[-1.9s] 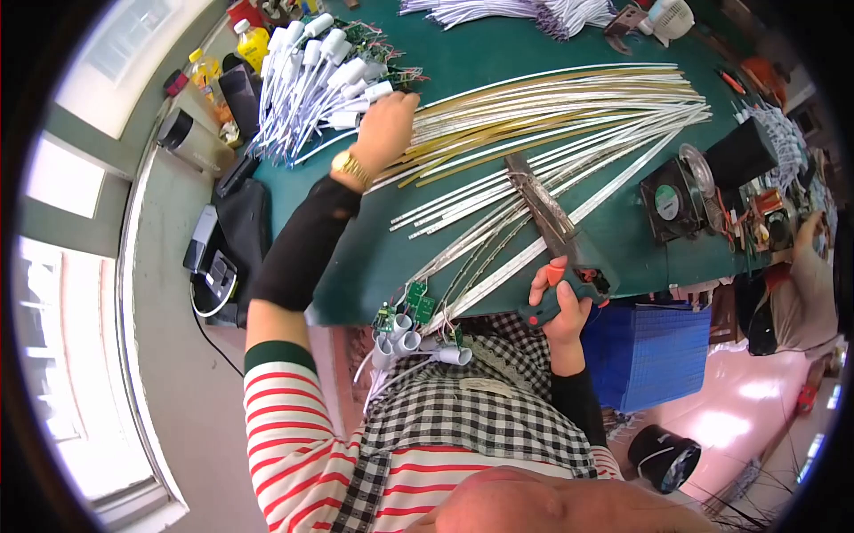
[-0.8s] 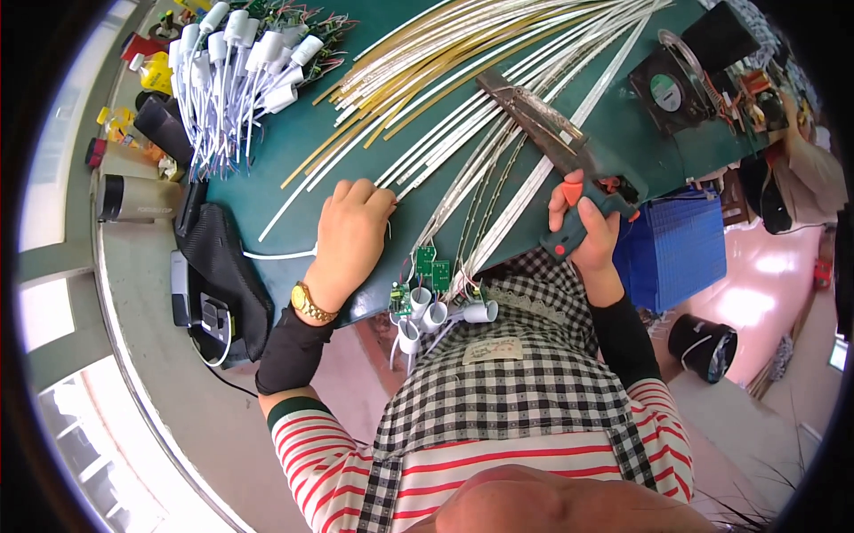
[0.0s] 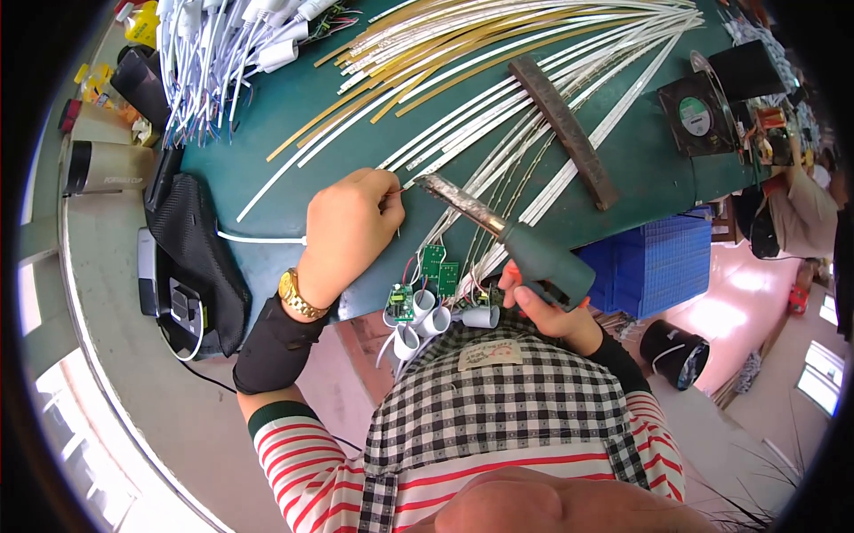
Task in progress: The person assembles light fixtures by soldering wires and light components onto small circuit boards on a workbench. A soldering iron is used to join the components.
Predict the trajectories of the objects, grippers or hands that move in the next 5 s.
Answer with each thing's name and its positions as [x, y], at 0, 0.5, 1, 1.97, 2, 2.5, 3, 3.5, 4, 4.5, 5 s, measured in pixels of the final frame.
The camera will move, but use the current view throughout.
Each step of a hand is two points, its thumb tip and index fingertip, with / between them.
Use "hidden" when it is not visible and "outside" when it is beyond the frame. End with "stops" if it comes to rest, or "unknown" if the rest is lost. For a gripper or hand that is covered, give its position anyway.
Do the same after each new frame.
green soldering gun: [528, 251] [520, 258] [540, 249] [554, 243] [555, 243] [554, 240] [547, 240] [543, 243] [522, 260] stops
right hand: [516, 291]/[509, 262] [506, 290]/[500, 280] [514, 291]/[507, 263] [529, 281]/[521, 247] [528, 282]/[520, 249] [525, 281]/[518, 245] [525, 279]/[513, 251] [526, 290]/[512, 264] [512, 308]/[502, 280] stops

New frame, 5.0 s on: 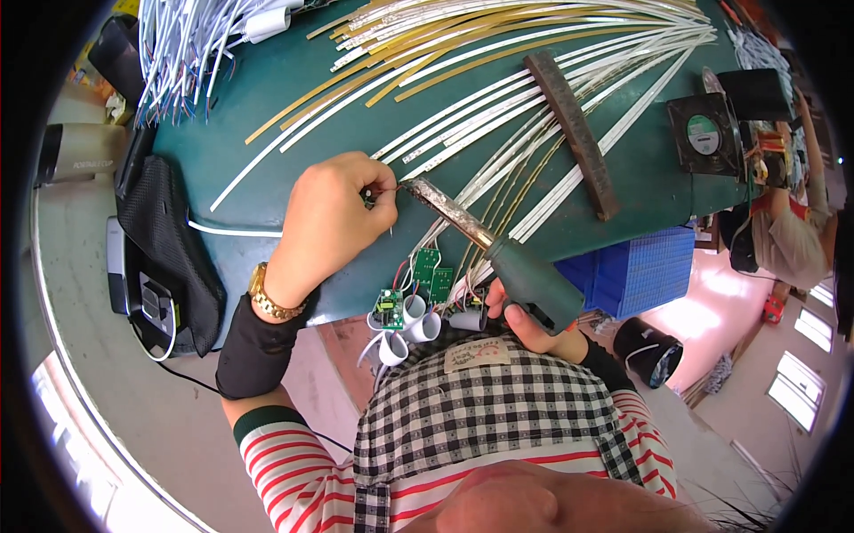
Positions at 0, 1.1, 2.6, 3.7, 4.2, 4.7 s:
green soldering gun: [515, 265] [515, 266] [534, 256] [556, 226] [547, 218] [548, 219]
white socket with cable and circuit board: [298, 232] [298, 231] [301, 228] [279, 225] stops
left hand: [382, 196]/[384, 189] [380, 194]/[378, 185] [385, 196]/[383, 188] [364, 183]/[363, 180] stops
right hand: [500, 315]/[492, 286] [502, 315]/[492, 283] [514, 293]/[505, 272] [530, 262]/[528, 239] [521, 257]/[523, 234] [524, 260]/[524, 236]

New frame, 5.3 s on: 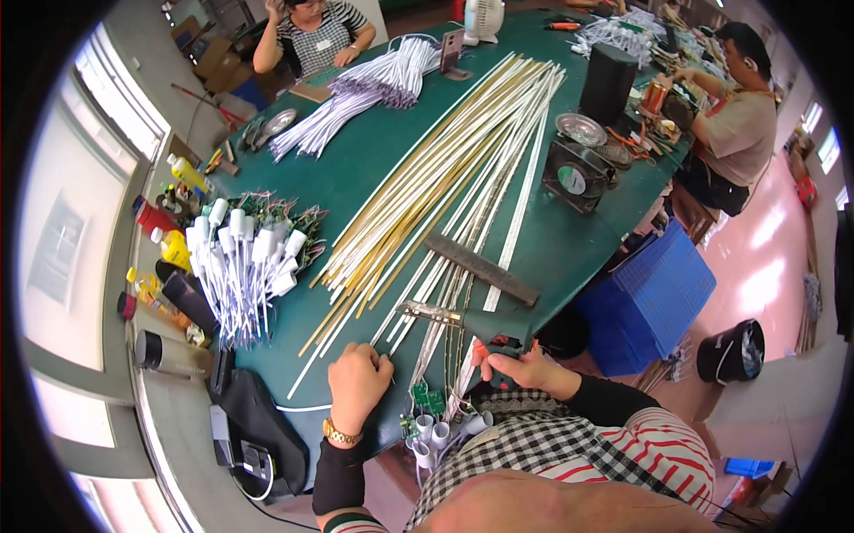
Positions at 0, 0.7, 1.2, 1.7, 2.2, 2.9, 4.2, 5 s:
green soldering gun: [488, 328] [492, 327] [499, 328] [495, 364] [497, 367] [498, 351] stops
right hand: [489, 360]/[478, 348] [493, 361]/[481, 345] [499, 361]/[485, 346] [500, 398]/[481, 382] [501, 401]/[483, 386] [501, 388]/[482, 369] stops

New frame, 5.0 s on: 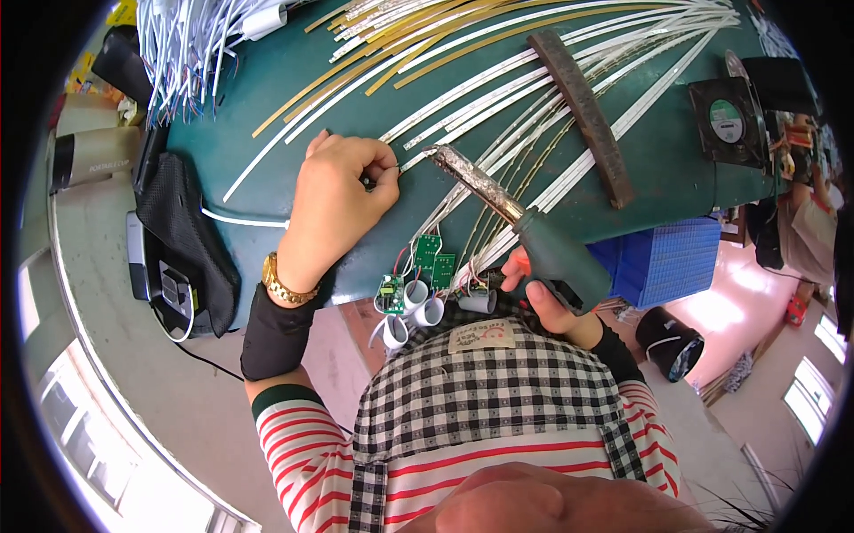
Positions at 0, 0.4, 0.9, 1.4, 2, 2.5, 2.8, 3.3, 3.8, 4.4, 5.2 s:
green soldering gun: [544, 244] [540, 244] [528, 248] [573, 236] [642, 190] [647, 170] [653, 172] [647, 184] [647, 200] stops
white socket with cable and circuit board: [304, 224] [304, 222] [306, 220] [307, 221] [309, 223] [308, 224] [309, 225] [310, 231] [336, 254] stops
white socket with cable and circuit board: hidden hidden hidden hidden hidden hidden hidden hidden hidden outside [256, 167]
right hand: [526, 291]/[510, 253] [524, 292]/[510, 252] [514, 289]/[507, 265] [548, 280]/[530, 242] [629, 229]/[607, 192] [650, 210]/[611, 174] [649, 214]/[613, 177] [638, 224]/[609, 186] [638, 243]/[606, 194] [639, 248]/[601, 200] [638, 249]/[602, 201]

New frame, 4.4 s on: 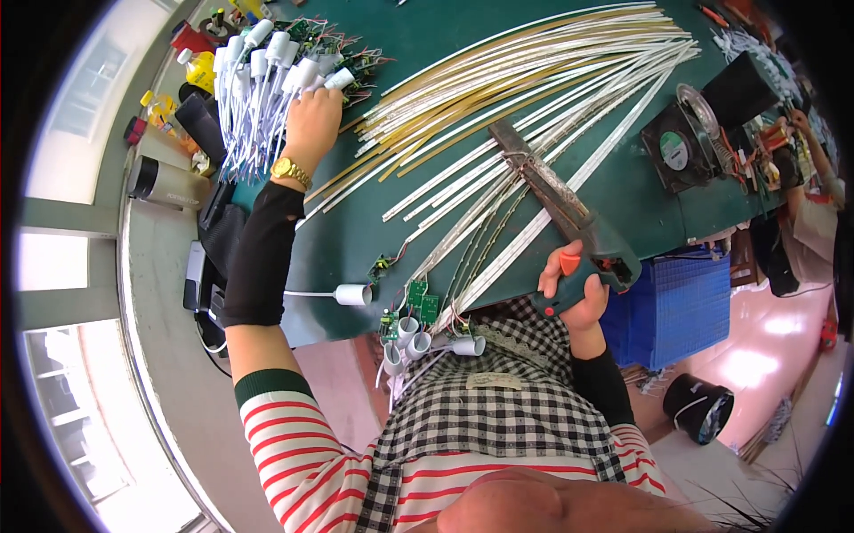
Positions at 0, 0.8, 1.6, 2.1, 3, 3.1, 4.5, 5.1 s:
green soldering gun: [600, 244] [598, 243] [597, 239] [596, 239] [497, 280] [497, 280] [519, 275] [522, 274]
white socket with cable and circuit board: [310, 88] [304, 225] [329, 220] [330, 242] stops
left hand: [329, 108]/[330, 104] [351, 239]/[350, 226] [389, 227]/[389, 223] [397, 224]/[394, 223] [399, 229]/[397, 227] [399, 229]/[397, 228] [400, 227]/[397, 225] [395, 226]/[392, 221]
right hand: [598, 280]/[563, 248] [596, 280]/[564, 249] [596, 278]/[562, 247] [592, 281]/[560, 249] [493, 324]/[487, 295] [494, 323]/[487, 293] [506, 312]/[497, 291] [502, 315]/[498, 293]

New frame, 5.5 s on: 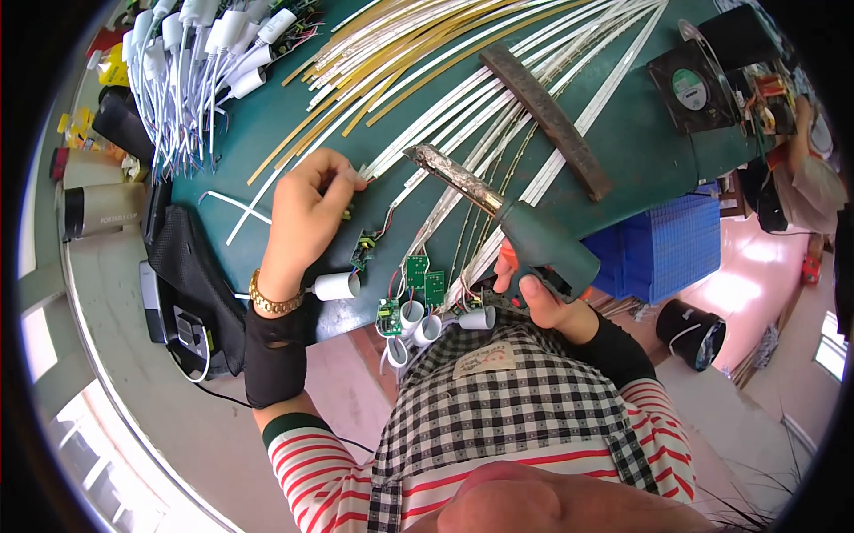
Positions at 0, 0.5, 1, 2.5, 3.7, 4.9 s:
left hand: [351, 174]/[350, 181] [345, 175]/[344, 179] [345, 210]/[340, 207] [368, 225]/[365, 212] [371, 204]/[368, 198] [371, 208]/[369, 201]
right hand: [511, 281]/[506, 257] [508, 283]/[503, 262] [505, 283]/[500, 261] [514, 284]/[499, 246] [503, 284]/[500, 262] [524, 301]/[502, 258]

